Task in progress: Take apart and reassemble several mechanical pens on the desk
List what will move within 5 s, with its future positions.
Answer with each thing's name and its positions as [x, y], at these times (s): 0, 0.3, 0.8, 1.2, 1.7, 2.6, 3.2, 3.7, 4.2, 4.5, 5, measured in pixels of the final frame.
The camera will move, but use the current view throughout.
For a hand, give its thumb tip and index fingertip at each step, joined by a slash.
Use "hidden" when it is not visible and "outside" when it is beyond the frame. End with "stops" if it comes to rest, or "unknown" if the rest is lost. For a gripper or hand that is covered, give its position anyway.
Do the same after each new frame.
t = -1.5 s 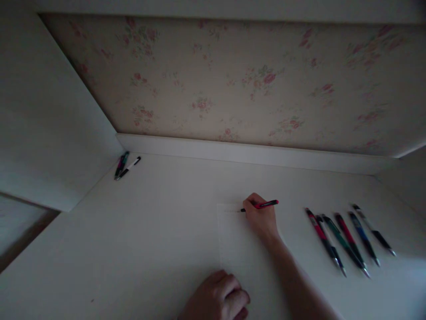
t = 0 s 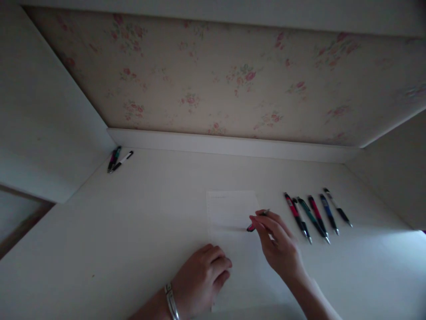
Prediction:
red and black pen: [257, 221] [268, 222] [279, 208] [282, 217] stops
pair of purple and white pens: [119, 161] [119, 161] [119, 161] [119, 161] [119, 161] [120, 161] [159, 176] [162, 178] [159, 182] stops
teal pen barrel: [116, 155] [116, 155] [116, 155] [116, 155] [116, 155] [116, 155] [116, 155] [116, 155] [134, 161] [143, 165] [202, 196]
left hand: [228, 274]/[232, 273] [227, 273]/[232, 272] [229, 271]/[232, 271] [213, 247]/[217, 251] [132, 164]/[128, 161] [124, 169]/[115, 172] [155, 183]/[154, 178] [158, 176]/[152, 173] unknown
right hand: [258, 225]/[254, 218] [269, 225]/[285, 204] [291, 239]/[273, 230] [287, 234]/[273, 223] [286, 229]/[277, 223] [287, 227]/[280, 224] [285, 228]/[277, 227] [284, 229]/[276, 228] [286, 228]/[278, 227] [285, 229]/[277, 227] [268, 235]/[263, 227]

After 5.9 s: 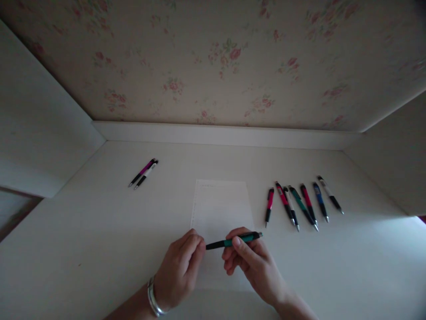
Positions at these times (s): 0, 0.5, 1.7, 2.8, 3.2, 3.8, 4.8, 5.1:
teal pen barrel: [236, 240] [228, 250] [233, 254] [231, 247] [224, 255] [218, 254] [219, 245] [220, 245]
left hand: [203, 245]/[207, 257] [201, 235]/[195, 264] [207, 240]/[206, 255] [206, 244]/[207, 231] [205, 249]/[206, 260] [201, 236]/[200, 259] [199, 233]/[195, 259] [199, 234]/[196, 259]
right hand: [236, 235]/[229, 241] [229, 249]/[221, 248] [242, 242]/[238, 239] [242, 233]/[239, 237] [234, 242]/[231, 244] [239, 237]/[229, 242] [230, 245]/[228, 236] [232, 237]/[228, 239]

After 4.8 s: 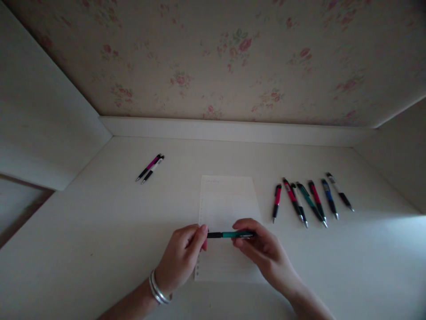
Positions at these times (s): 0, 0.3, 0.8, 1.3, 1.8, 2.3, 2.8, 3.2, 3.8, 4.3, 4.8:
teal pen barrel: [235, 235] [235, 236] [236, 234] [236, 235] [235, 233] [235, 235] [238, 233] [238, 232] [239, 228] [237, 229] [225, 245]
black rubber pen grip: hidden hidden hidden hidden hidden hidden [201, 220] [194, 217] [197, 209] [206, 216] [208, 216]
left hand: [207, 227]/[203, 252] [207, 228]/[204, 252] [208, 227]/[205, 250] [211, 230]/[207, 250] [214, 237]/[211, 233] [212, 232]/[208, 230] [203, 219]/[198, 218] [201, 216]/[196, 215] [203, 215]/[201, 208] [210, 229]/[212, 224] [216, 236]/[219, 239]
right hand: [238, 239]/[236, 230] [240, 231]/[236, 234] [241, 231]/[237, 232] [240, 229]/[239, 237] [238, 237]/[239, 234] [236, 239]/[238, 236] [239, 236]/[242, 235] [239, 234]/[242, 234] [240, 231]/[243, 232] [238, 232]/[239, 233] [228, 246]/[219, 237]

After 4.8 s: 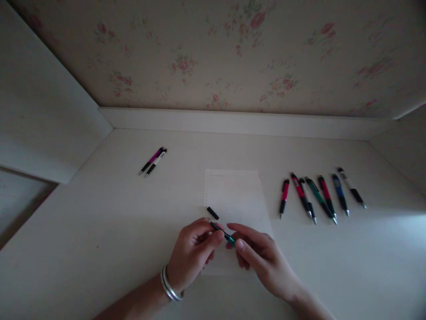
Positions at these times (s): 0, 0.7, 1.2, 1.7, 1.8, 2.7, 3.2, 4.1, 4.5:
teal pen barrel: [231, 240] [236, 239] [242, 238] [232, 240] [239, 238] [252, 226] [257, 220] [248, 215] [248, 215]
black pen front tube: hidden hidden hidden hidden hidden [198, 203] [199, 202] [206, 208] [203, 208]
thin ink refill: hidden hidden hidden hidden hidden [221, 213] [220, 214] [228, 219] [242, 207]
left hand: [222, 231]/[225, 234] [221, 228]/[222, 234] [221, 227]/[221, 235] [218, 227]/[220, 233] [217, 224]/[219, 234] [199, 203]/[200, 210] [198, 202]/[197, 204] [205, 210]/[204, 209] [202, 212]/[206, 205]
right hand: [235, 241]/[225, 231] [236, 243]/[229, 245] [238, 240]/[238, 245] [236, 239]/[226, 242] [233, 241]/[230, 245] [246, 228]/[242, 224] [259, 226]/[245, 218] [237, 228]/[232, 220] [249, 220]/[246, 217]

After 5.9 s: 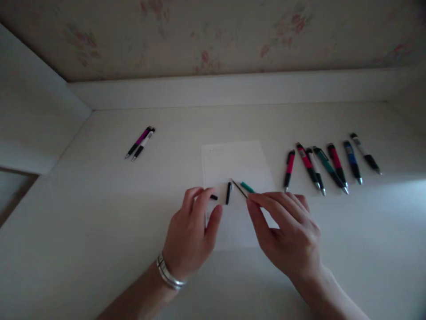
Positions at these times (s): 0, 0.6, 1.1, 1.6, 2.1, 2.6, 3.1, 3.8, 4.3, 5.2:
teal pen barrel: [248, 188] [248, 188] [248, 188] [248, 188] [248, 188] [248, 188] [248, 188] [248, 188] [240, 191] [251, 186]
thin ink refill: [241, 190] [228, 191] stops
sheet of lined paper: [236, 191] [234, 192] [234, 191] [230, 191] [224, 189] stops
left hand: [213, 209]/[211, 192] [224, 228]/[230, 224] [211, 228]/[225, 232] [223, 233]/[225, 239] [216, 229]/[223, 234] [225, 239]/[228, 246] [226, 239]/[229, 244] [189, 206]/[200, 204] [195, 203]/[202, 199] [214, 192]/[215, 192]
right hand: [249, 204]/[244, 202] [237, 208]/[231, 208] [252, 196]/[246, 196] [252, 191]/[247, 191] [247, 199]/[241, 199] [243, 204]/[237, 204] [242, 205]/[237, 205] [249, 194]/[246, 189] [244, 197]/[241, 192] [253, 190]/[251, 184]

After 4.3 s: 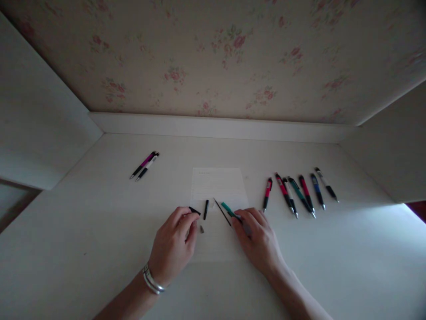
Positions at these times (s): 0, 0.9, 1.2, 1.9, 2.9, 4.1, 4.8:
teal pen barrel: [232, 212] [241, 209] stops
thin ink refill: [222, 212] [222, 212] [222, 212] [231, 205] [226, 198] hidden hidden
left hand: [193, 222]/[200, 219] [210, 213]/[211, 213] [214, 207]/[212, 209] [236, 223]/[237, 228] [237, 220]/[236, 220] [214, 235]/[224, 228] [215, 233]/[224, 229]
right hand: [236, 218]/[233, 214] [243, 212]/[242, 207] [241, 214]/[240, 207] [239, 224]/[230, 222] [257, 215]/[256, 206] [230, 231]/[228, 232] [226, 232]/[222, 233]

